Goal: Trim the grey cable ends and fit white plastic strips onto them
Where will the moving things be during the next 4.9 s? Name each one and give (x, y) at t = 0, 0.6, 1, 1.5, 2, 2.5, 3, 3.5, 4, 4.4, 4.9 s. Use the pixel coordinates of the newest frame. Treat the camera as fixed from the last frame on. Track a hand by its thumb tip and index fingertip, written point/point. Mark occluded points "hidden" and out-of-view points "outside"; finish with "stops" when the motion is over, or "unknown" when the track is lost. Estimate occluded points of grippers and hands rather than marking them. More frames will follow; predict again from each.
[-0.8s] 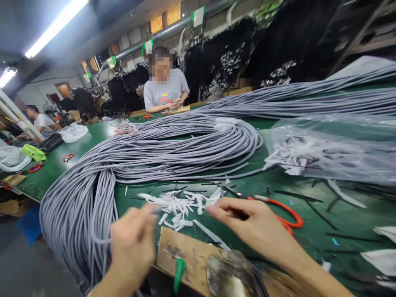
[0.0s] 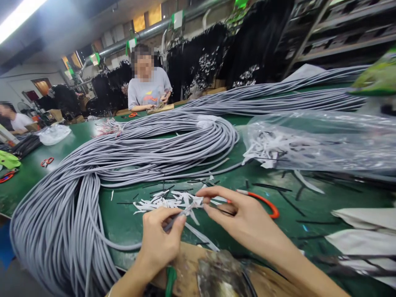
grey cable: (178, 217) (180, 222) (179, 224) (170, 216) (175, 221) (170, 215) (171, 220) (170, 219) (171, 218) (176, 220) (174, 221)
thin black pick tool: (224, 209) (219, 219) (217, 222) (213, 223) (217, 238) (209, 217) (212, 218) (211, 227) (213, 228) (218, 215) (212, 233)
left hand: (183, 216)/(188, 216) (185, 219)/(191, 221) (186, 220)/(193, 220) (176, 212)/(183, 209) (178, 213)/(188, 215) (176, 209)/(182, 208) (180, 213)/(185, 213) (178, 212)/(183, 212) (177, 214)/(184, 213) (179, 216)/(186, 219) (178, 217)/(186, 221)
right hand: (202, 207)/(194, 202) (188, 208)/(189, 215) (186, 207)/(190, 214) (190, 209)/(186, 217) (186, 223)/(184, 235) (194, 207)/(192, 213) (186, 210)/(188, 222) (188, 214)/(184, 219) (193, 211)/(185, 215) (196, 210)/(188, 217) (195, 212)/(184, 219)

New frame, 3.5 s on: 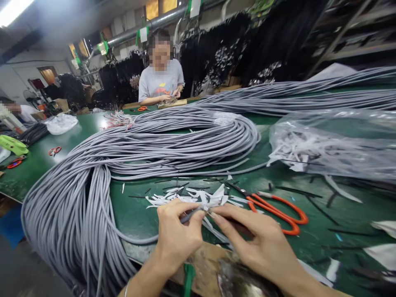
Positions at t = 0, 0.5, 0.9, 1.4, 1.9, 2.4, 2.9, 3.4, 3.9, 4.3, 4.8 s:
grey cable: (191, 215) (192, 214) (199, 217) (196, 218) (199, 220) (200, 214) (204, 215) (202, 216) (199, 213) (202, 223) (204, 228)
thin black pick tool: (238, 228) (240, 228) (248, 216) (242, 234) (243, 227) (244, 220) (255, 222) (247, 223) (241, 227) (243, 228) (243, 234)
left hand: (199, 209)/(205, 209) (199, 211)/(205, 211) (202, 213)/(208, 217) (199, 214)/(208, 219) (206, 222)/(212, 225) (206, 209)/(213, 210) (216, 211)/(218, 209) (216, 212)/(220, 204) (215, 203)/(224, 215) (206, 201)/(209, 210) (218, 203)/(208, 218)
right hand: (214, 212)/(207, 217) (220, 209)/(210, 213) (226, 209)/(215, 216) (225, 211)/(211, 217) (320, 171)/(280, 177) (220, 209)/(214, 211) (230, 210)/(222, 212) (229, 213)/(218, 216) (226, 220)/(220, 229) (228, 220)/(221, 230) (212, 229)/(196, 220)

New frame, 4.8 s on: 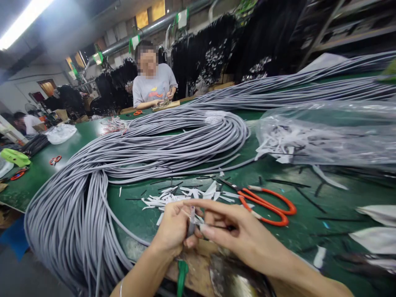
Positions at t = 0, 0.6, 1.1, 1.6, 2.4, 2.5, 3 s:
thin black pick tool: (225, 228) (226, 227) (223, 222) (229, 203) (236, 217) (238, 214) (231, 222)
left hand: (202, 200)/(197, 215) (199, 200)/(195, 204) (191, 205)/(188, 203) (204, 212)/(210, 218) (208, 214)/(215, 236) (212, 217)/(218, 239) (206, 220)/(215, 225)
right hand: (197, 225)/(185, 218) (193, 220)/(185, 217) (197, 210)/(200, 223) (205, 197)/(205, 207) (202, 203)/(216, 223) (203, 204)/(221, 226) (204, 205)/(208, 221)

